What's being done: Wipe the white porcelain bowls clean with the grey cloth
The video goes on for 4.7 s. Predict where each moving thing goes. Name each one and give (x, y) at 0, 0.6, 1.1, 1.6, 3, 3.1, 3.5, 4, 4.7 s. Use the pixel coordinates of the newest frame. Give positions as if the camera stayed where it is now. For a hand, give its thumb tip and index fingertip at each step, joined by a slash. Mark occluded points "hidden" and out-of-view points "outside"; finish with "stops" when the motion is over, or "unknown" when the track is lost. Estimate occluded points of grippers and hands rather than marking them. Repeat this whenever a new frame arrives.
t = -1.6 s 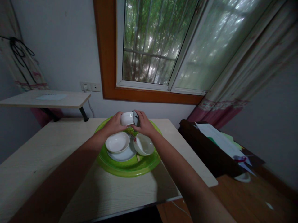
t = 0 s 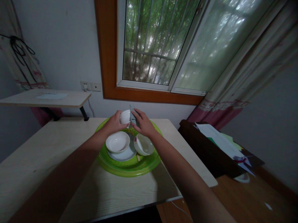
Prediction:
grey cloth: (133, 116) (136, 116) (135, 116) (135, 116) (137, 117) (137, 117) (137, 117) (137, 119) (134, 124)
right hand: (132, 125)/(131, 111) (134, 122)/(135, 110) (133, 124)/(134, 110) (134, 123)/(134, 111) (133, 122)/(135, 110) (133, 122)/(135, 110) (133, 122)/(135, 110) (134, 120)/(135, 110) (136, 118)/(134, 112)

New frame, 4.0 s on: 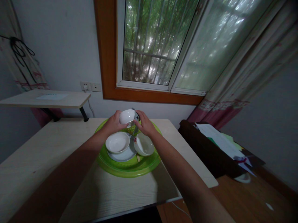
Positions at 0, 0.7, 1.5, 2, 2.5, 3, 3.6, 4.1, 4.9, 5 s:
white porcelain bowl with red pattern: (127, 116) (127, 116) (127, 115) (127, 114) (128, 115) (129, 116) (129, 121) stops
grey cloth: (136, 119) (134, 124) (132, 127) (132, 127) (132, 128) (134, 127) stops
left hand: (128, 124)/(123, 115) (129, 124)/(123, 115) (128, 123)/(122, 113) (127, 122)/(120, 112) (127, 123)/(121, 114) (127, 124)/(122, 114) (126, 127)/(126, 118) (125, 128)/(128, 120) stops
right hand: (134, 121)/(135, 111) (136, 119)/(134, 113) (138, 117)/(137, 115) (136, 118)/(139, 110) (136, 120)/(138, 110) (135, 121)/(138, 112) (135, 120)/(138, 114) (134, 121)/(136, 117) stops

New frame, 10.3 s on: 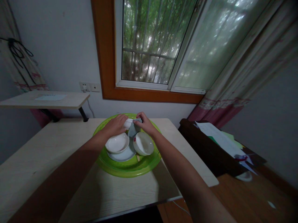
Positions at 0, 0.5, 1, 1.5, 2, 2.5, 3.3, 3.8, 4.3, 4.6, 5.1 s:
white porcelain bowl with red pattern: (129, 123) (129, 123) (129, 123) (129, 124) (128, 123) (128, 123) (128, 123) (128, 122) (129, 118) (129, 116) (128, 115)
grey cloth: (134, 128) (135, 128) (136, 128) (137, 128) (135, 128) (134, 128) (133, 128) (133, 127) (136, 123) (138, 119) (139, 118)
left hand: (125, 128)/(128, 121) (125, 129)/(128, 121) (125, 129)/(128, 121) (125, 129)/(128, 120) (125, 129)/(128, 120) (126, 129)/(128, 121) (125, 129)/(128, 121) (126, 128)/(128, 121) (126, 124)/(124, 116) (126, 124)/(123, 115) (126, 123)/(121, 113)
right hand: (135, 122)/(137, 118) (136, 122)/(137, 119) (137, 123)/(137, 119) (137, 123)/(137, 119) (136, 121)/(137, 119) (134, 121)/(137, 119) (133, 122)/(136, 122) (135, 120)/(137, 122) (133, 122)/(137, 112) (133, 123)/(136, 111) (133, 124)/(137, 109)

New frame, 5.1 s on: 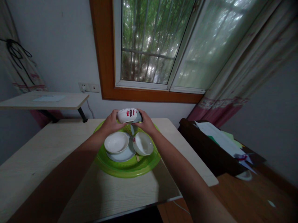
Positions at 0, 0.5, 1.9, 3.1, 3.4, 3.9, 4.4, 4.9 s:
left hand: (126, 123)/(120, 113) (126, 124)/(120, 113) (126, 122)/(121, 112) (125, 125)/(123, 116) (125, 125)/(123, 116) (126, 123)/(120, 113) (125, 125)/(123, 115) (126, 126)/(125, 117)
right hand: (132, 124)/(136, 109) (131, 125)/(135, 111) (132, 122)/(135, 108) (135, 120)/(131, 112) (133, 121)/(129, 112) (131, 125)/(135, 109) (133, 124)/(137, 109) (136, 123)/(134, 110)

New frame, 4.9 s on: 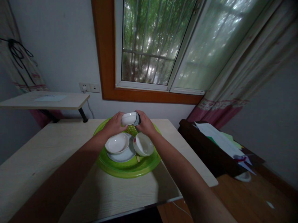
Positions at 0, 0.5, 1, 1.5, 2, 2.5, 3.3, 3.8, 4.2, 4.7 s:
right hand: (136, 123)/(135, 111) (135, 125)/(131, 112) (138, 122)/(132, 111) (134, 125)/(128, 114) (131, 126)/(135, 109) (132, 126)/(136, 111) (134, 125)/(132, 112) stops

